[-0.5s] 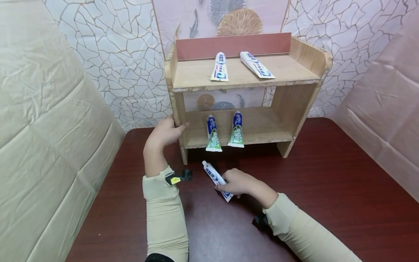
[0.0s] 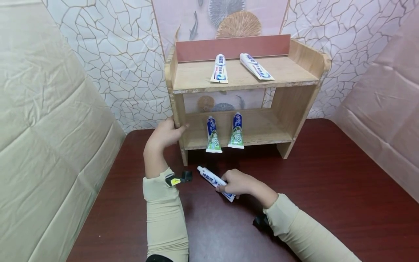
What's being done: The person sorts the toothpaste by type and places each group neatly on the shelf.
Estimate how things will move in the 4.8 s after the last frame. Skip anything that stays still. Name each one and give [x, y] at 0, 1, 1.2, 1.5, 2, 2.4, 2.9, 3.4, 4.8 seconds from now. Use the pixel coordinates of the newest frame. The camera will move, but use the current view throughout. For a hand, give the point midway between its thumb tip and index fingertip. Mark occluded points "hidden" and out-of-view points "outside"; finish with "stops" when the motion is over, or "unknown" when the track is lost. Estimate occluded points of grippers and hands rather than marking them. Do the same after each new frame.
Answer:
white toothpaste tube with blue lettering: [217, 183] [218, 185] [218, 185] [218, 185] [218, 184] [218, 184] [218, 184] [219, 183] [220, 168]
right hand: [224, 190] [226, 189] [225, 189] [225, 189] [225, 188] [226, 188] [226, 189] [226, 187] [227, 171]

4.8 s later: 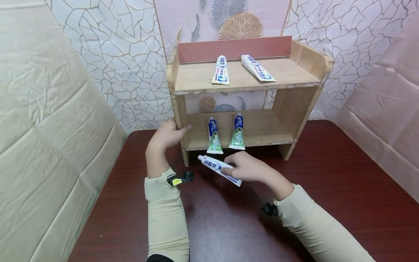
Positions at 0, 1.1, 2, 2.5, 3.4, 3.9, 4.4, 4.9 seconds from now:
white toothpaste tube with blue lettering: [221, 169] [212, 103] [191, 67] [184, 75] stops
right hand: [228, 172] [217, 111] [201, 72] [193, 76] [192, 86] [224, 117] [241, 131] [245, 135]

